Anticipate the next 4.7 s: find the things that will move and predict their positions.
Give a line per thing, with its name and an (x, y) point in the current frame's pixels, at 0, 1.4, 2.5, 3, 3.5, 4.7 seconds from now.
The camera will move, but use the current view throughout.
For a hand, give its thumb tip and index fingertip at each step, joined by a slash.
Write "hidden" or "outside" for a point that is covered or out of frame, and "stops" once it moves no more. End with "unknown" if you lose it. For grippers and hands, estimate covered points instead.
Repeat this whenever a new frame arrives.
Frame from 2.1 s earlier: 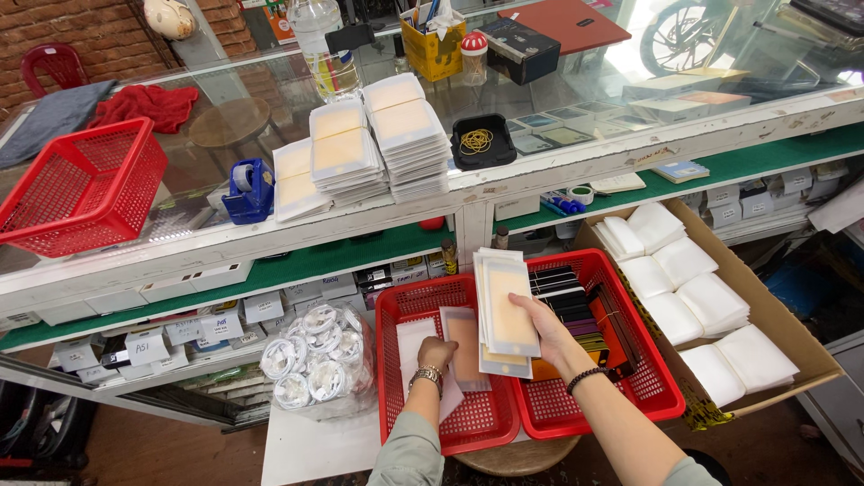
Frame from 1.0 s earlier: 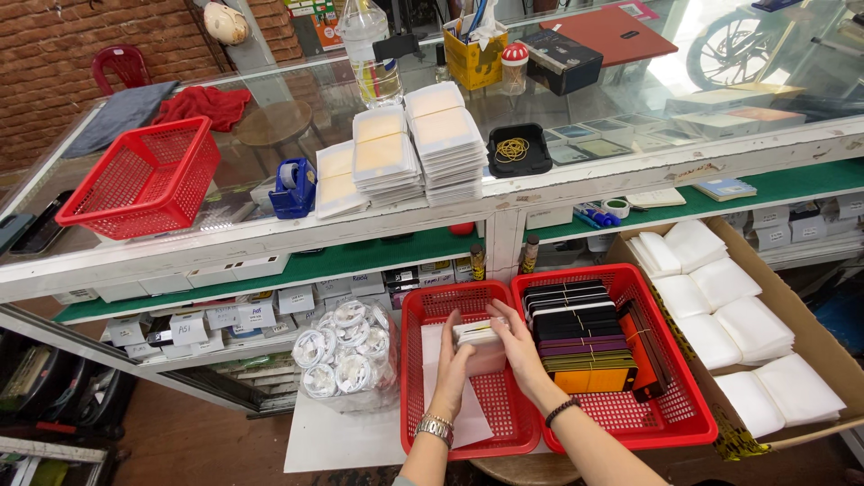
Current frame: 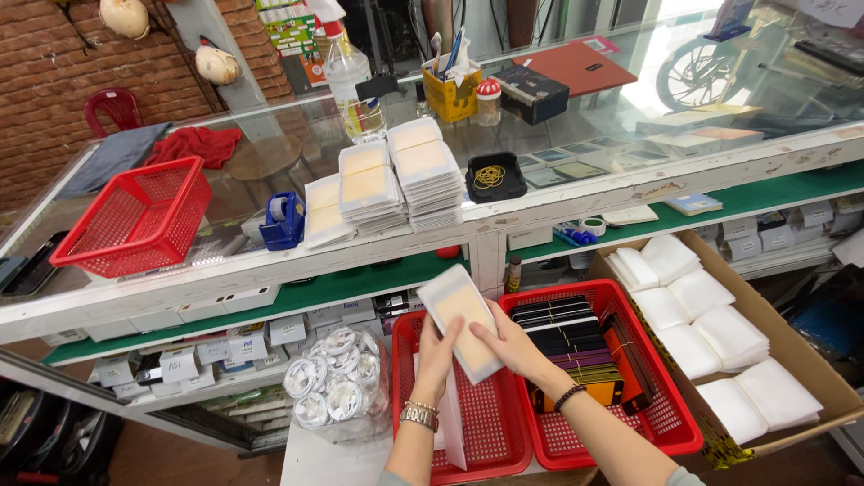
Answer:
stack of screen protectors in white sleeves: (462, 321) (466, 332) (480, 357) (444, 332) (335, 264) (320, 203)
left hand: (459, 320)/(448, 304) (458, 330)/(471, 311) (487, 356)/(485, 341) (435, 314)/(435, 310) (328, 282)/(312, 268) (373, 260)/(335, 245)
right hand: (474, 326)/(476, 304) (487, 256)/(483, 250) (475, 291)/(462, 292) (470, 328)/(460, 326) (369, 290)/(364, 281) (389, 256)/(375, 254)

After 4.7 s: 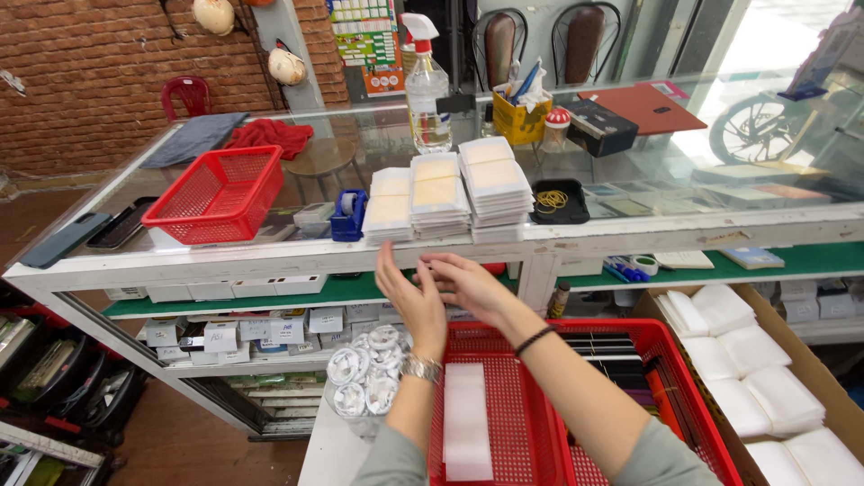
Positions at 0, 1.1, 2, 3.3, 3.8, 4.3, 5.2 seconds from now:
bundle of yellow screen protectors: hidden (592, 418) (585, 370) (609, 363) (609, 375) stops
yellow screen protector with black frame: hidden hidden hidden hidden hidden (589, 383) (592, 304)
white foam sleeve: (467, 420) (467, 420) (467, 420) (467, 420) (465, 415) (476, 423) (532, 395)
left hand: (422, 265)/(388, 245) (555, 408)/(567, 398) (552, 352)/(573, 360) (582, 360)/(558, 342) (472, 391)/(464, 368) (460, 389)/(453, 380) (533, 369)/(523, 364)
right hand: (436, 263)/(421, 260) (598, 447)/(596, 423) (572, 365)/(577, 344) (602, 364)/(601, 363) (516, 390)/(520, 388) (584, 377)/(624, 356) (608, 310)/(616, 305)

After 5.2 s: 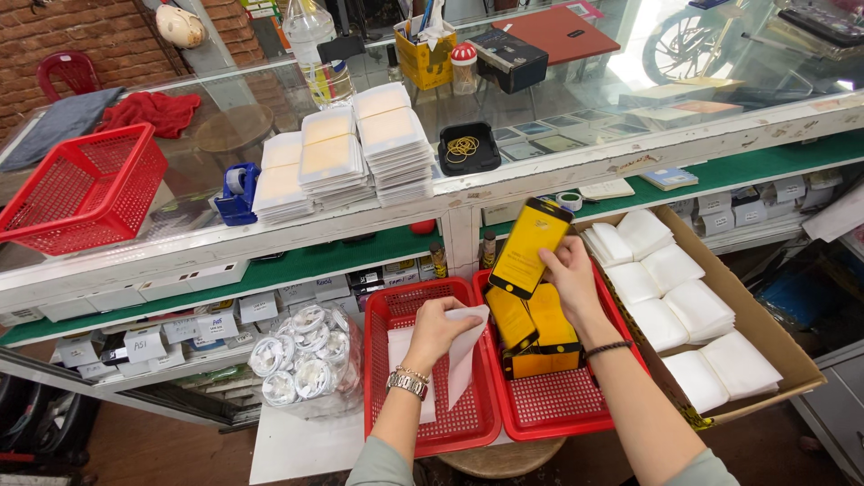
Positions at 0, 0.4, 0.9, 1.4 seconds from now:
yellow screen protector with black frame: (529, 247) (497, 250) (461, 297) (451, 349)
left hand: (478, 320)/(469, 316) (481, 319)/(472, 308) (459, 307)/(456, 305) (449, 315)/(453, 316)
right hand: (544, 250)/(551, 244) (513, 253)/(516, 246) (475, 287)/(476, 265) (464, 290)/(456, 281)

